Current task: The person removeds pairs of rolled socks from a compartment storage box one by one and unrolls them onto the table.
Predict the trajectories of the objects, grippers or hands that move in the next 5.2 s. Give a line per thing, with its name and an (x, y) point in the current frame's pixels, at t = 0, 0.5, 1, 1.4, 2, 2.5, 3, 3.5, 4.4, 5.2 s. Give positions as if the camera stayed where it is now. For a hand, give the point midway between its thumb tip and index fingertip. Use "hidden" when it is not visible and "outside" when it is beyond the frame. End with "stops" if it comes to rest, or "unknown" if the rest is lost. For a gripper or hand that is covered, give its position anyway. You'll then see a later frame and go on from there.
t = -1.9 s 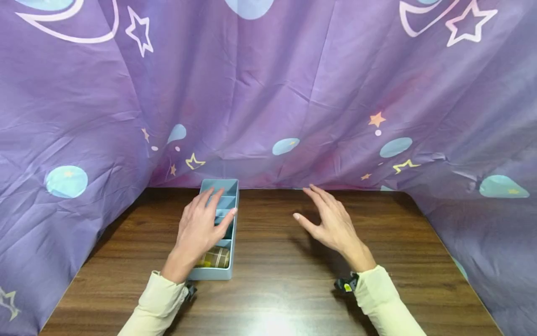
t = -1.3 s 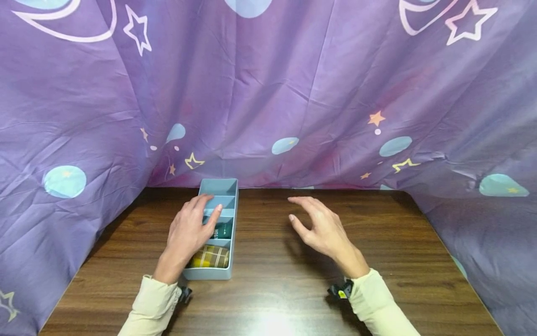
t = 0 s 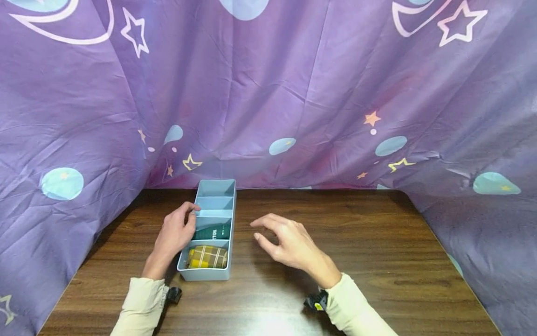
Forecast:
right hand: (262, 229) (251, 241) (240, 248) (233, 252) (226, 252) (224, 254) (219, 256) stops

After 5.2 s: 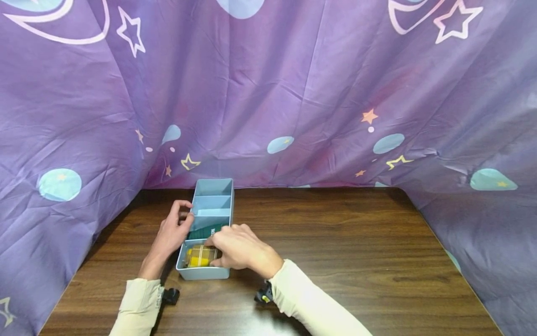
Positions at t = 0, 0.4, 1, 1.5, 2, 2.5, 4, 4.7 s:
yellow plaid sock: (201, 256) (201, 255) (201, 250) (207, 243) (218, 237) (226, 235) (268, 257) (268, 253)
right hand: (221, 257) (218, 255) (215, 245) (222, 238) (231, 234) (241, 231) (275, 242) (279, 238)

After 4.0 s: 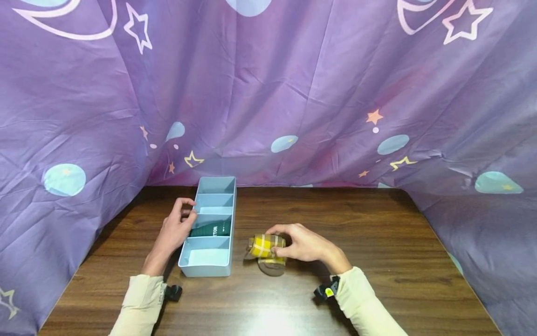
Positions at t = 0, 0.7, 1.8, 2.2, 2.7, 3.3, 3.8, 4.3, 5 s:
yellow plaid sock: (270, 256) (270, 252) (275, 247) (275, 246) (274, 246) (274, 247) (274, 245) stops
left hand: (205, 206) (207, 205) (278, 260) (283, 267) (283, 268) (283, 264) (282, 266) (282, 267) (285, 274)
right hand: (277, 241) (281, 237) (282, 233) (282, 232) (281, 232) (280, 229) (281, 227) stops

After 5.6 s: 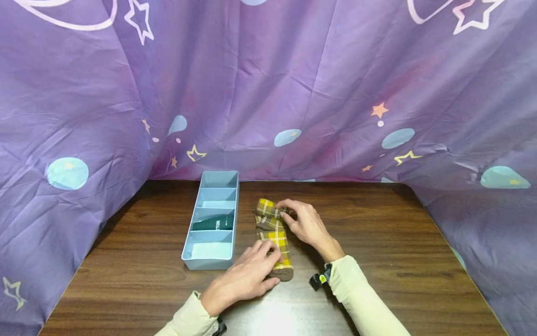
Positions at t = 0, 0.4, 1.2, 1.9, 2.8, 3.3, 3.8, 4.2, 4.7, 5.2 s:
left hand: (288, 268) (288, 268) (288, 268) (288, 267) (288, 269) (291, 260) (287, 234) (285, 234) (285, 237) (276, 232)
right hand: (286, 210) (287, 210) (290, 201) (291, 200) (287, 195) (287, 199) (286, 211) (284, 213) (288, 213) (294, 213)

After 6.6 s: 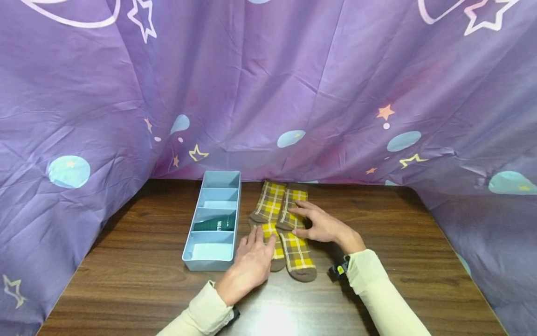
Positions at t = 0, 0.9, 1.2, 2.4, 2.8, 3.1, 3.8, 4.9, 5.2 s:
yellow plaid sock: (266, 222) (264, 223) (264, 223) (268, 207) stops
left hand: (278, 246) (279, 249) (286, 242) (228, 206) (217, 205) (212, 205) stops

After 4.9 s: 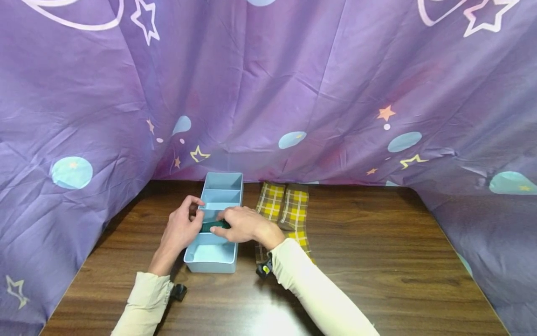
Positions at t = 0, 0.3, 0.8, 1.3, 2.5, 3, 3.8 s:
rolled dark green socks: (213, 226) (214, 225) (216, 225) (215, 224) (240, 218) (260, 224) (308, 227)
right hand: (223, 227) (222, 226) (224, 227) (226, 223) (249, 217) (269, 221) (314, 220)

